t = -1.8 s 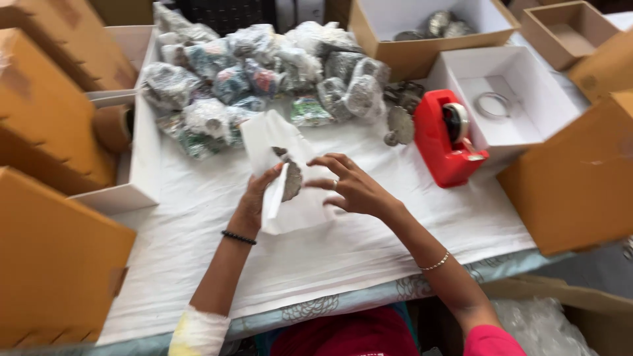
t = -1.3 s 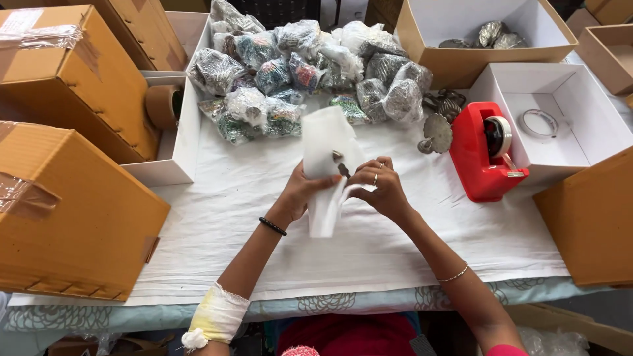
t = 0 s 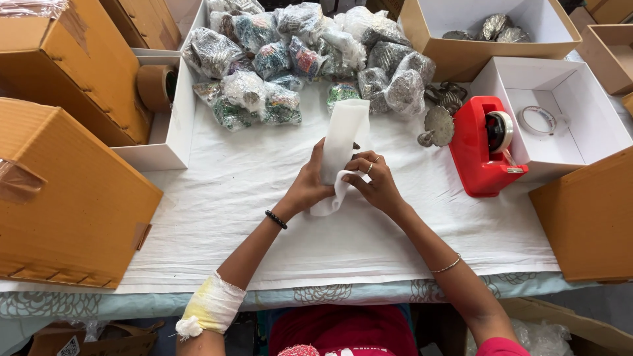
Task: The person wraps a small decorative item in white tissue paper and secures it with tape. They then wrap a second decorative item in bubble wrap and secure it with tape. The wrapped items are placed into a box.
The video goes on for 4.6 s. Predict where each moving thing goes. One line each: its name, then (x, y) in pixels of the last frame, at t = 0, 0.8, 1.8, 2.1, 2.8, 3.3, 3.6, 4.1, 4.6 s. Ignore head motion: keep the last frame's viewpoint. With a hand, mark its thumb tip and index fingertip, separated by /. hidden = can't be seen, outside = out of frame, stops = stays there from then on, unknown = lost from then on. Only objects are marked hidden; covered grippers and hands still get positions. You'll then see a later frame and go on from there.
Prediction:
white foam wrapping sheet: (340, 158) (349, 166) (355, 176) (355, 174) (350, 176) (346, 176) (347, 177) (346, 185) (349, 180)
small silver metal ornament: (351, 150) hidden (360, 171) (361, 170) (362, 168) hidden hidden hidden (366, 169)
left hand: (342, 190)/(330, 135) (354, 183)/(343, 149) (347, 178)/(347, 158) (345, 178)/(345, 158) (344, 178)/(342, 157) (342, 173)/(345, 159) (342, 176)/(346, 160) stops
right hand: (343, 179)/(347, 173) (353, 158)/(366, 147) (532, 155)/(531, 166) (532, 165)/(530, 166) (507, 188)/(513, 193) (348, 173)/(349, 169) (345, 175)/(348, 162) (337, 152)/(346, 134) (360, 147)/(362, 136)

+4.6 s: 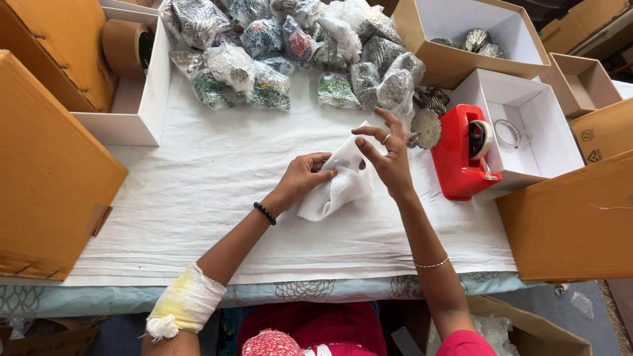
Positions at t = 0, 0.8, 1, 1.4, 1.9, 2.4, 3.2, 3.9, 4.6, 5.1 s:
white foam wrapping sheet: (337, 176) (336, 176) (337, 174) (335, 149) (336, 149) (334, 144) (325, 148) (319, 151) (314, 152) (316, 147)
small silver metal ornament: (356, 166) (348, 145) (346, 141) (342, 130) (343, 130) (340, 137) (333, 141) (328, 143) (317, 137) (316, 131)
left hand: (335, 174)/(338, 158) (336, 174)/(337, 158) (335, 173)/(337, 157) (325, 150)/(318, 137) (329, 154)/(320, 137) (330, 153)/(329, 142) (337, 162)/(330, 145) (338, 165)/(326, 149) (330, 157)/(320, 141) (332, 153)/(324, 136)
right hand: (355, 143)/(357, 132) (361, 162)/(345, 166) (358, 161)/(348, 169) (371, 136)/(371, 123) (349, 152)/(362, 123) (358, 147)/(358, 122) (350, 149)/(354, 145) (341, 162)/(344, 158) (347, 173)/(330, 157) (538, 182)/(539, 182)

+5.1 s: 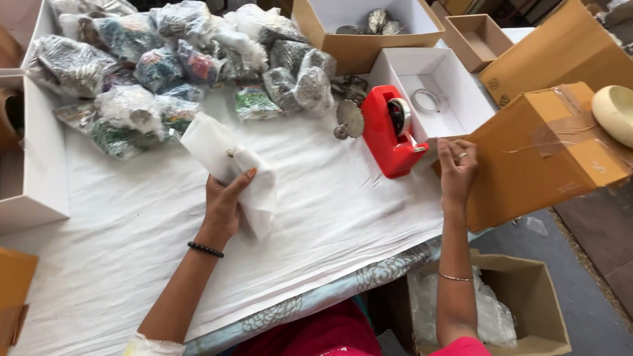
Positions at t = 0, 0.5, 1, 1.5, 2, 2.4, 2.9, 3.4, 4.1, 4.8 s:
white foam wrapping sheet: (235, 170) (232, 175) (235, 176) (236, 176) (248, 177) (238, 175) (268, 191) (274, 213) (275, 220) (267, 226)
small silver metal ornament: (230, 155) (229, 160) (232, 161) (234, 159) (252, 163) (234, 158) (271, 173) (286, 194) hidden hidden
left hand: (252, 172)/(241, 156) (252, 176)/(238, 160) (253, 177)/(242, 162) (255, 179)/(241, 164) (266, 183)/(245, 163) (251, 175)/(241, 163) (268, 186)/(267, 166) (273, 182)/(280, 181) (285, 197)/(272, 175) (284, 208)/(276, 176)
right hand: (446, 141)/(448, 140) (431, 136)/(425, 137) (425, 166)/(424, 166) (384, 182)/(387, 179) (271, 174)/(273, 185) (268, 188)/(282, 199) (294, 160)/(284, 168) (286, 178)/(280, 170) (285, 187)/(283, 174) (293, 184)/(271, 193)

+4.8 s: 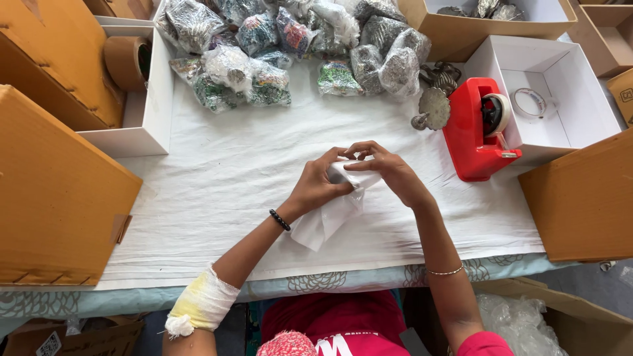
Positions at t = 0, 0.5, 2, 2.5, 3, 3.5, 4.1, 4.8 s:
white foam wrapping sheet: (334, 201) (333, 197) (339, 195) (336, 192) (338, 189) (335, 184) (338, 183) (332, 177)
left hand: (353, 188)/(351, 154) (345, 184)/(345, 146) (352, 181)/(348, 152) (351, 174)/(350, 149) (351, 173)/(352, 146) (348, 168)/(345, 141) (350, 167)/(347, 138) (343, 158)/(337, 132)
right hand: (372, 165)/(346, 170) (351, 174)/(346, 149) (355, 170)/(351, 148) (380, 184)/(377, 146) (516, 137)/(533, 132) (519, 167)/(527, 159) (387, 172)/(384, 176) (352, 170)/(369, 171)

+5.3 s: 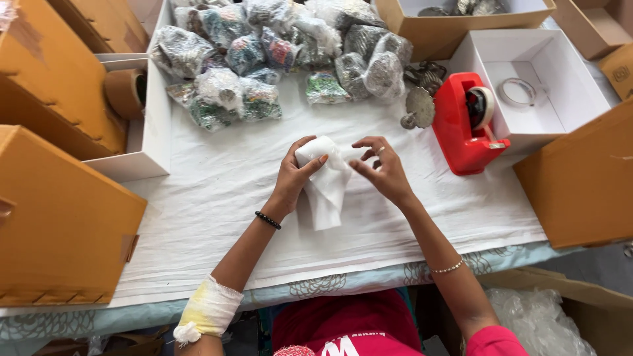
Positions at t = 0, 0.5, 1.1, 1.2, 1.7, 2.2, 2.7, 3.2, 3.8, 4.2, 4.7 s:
white foam wrapping sheet: (323, 180) (315, 166) (316, 162) (316, 160) (318, 159) (322, 161) (320, 150) (316, 158) (323, 149) (325, 144) (321, 144)
left hand: (325, 159)/(315, 137) (310, 152)/(308, 144) (311, 152)/(311, 147) (309, 149)/(315, 149) (307, 151)/(315, 147) (324, 161)/(320, 151) (328, 171)/(325, 157) (326, 160)/(326, 151) (338, 176)/(327, 147) (330, 167)/(326, 149) (328, 164)/(325, 148)
right hand: (353, 159)/(354, 148) (346, 197)/(319, 182) (324, 196)/(317, 172) (321, 194)/(336, 146) (324, 187)/(321, 172) (330, 184)/(321, 177) (334, 183)/(330, 172) (336, 189)/(331, 177) (347, 175)/(346, 156) (356, 164)/(370, 151) (502, 123)/(516, 112)

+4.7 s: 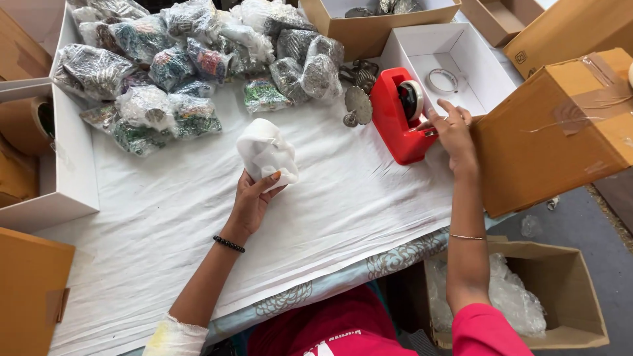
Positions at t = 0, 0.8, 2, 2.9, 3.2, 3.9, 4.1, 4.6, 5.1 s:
white foam wrapping sheet: (266, 154) (263, 156) (274, 156) (274, 155) (272, 155) (273, 160) (267, 153) (187, 60) (124, 33)
left hand: (276, 174)/(271, 157) (266, 167)/(267, 158) (273, 169)/(277, 160) (267, 166)/(272, 155) (276, 168)/(274, 160) (238, 161)/(274, 158) (268, 171)/(268, 156) (176, 64)/(154, 53) (124, 46)/(99, 47)
right hand: (430, 112)/(440, 100) (331, 176)/(323, 182) (286, 140)/(287, 118) (279, 181)/(281, 135) (275, 187)/(276, 145) (287, 164)/(290, 169) (299, 155)/(286, 164) (298, 164)/(283, 163) (291, 162)/(282, 161)

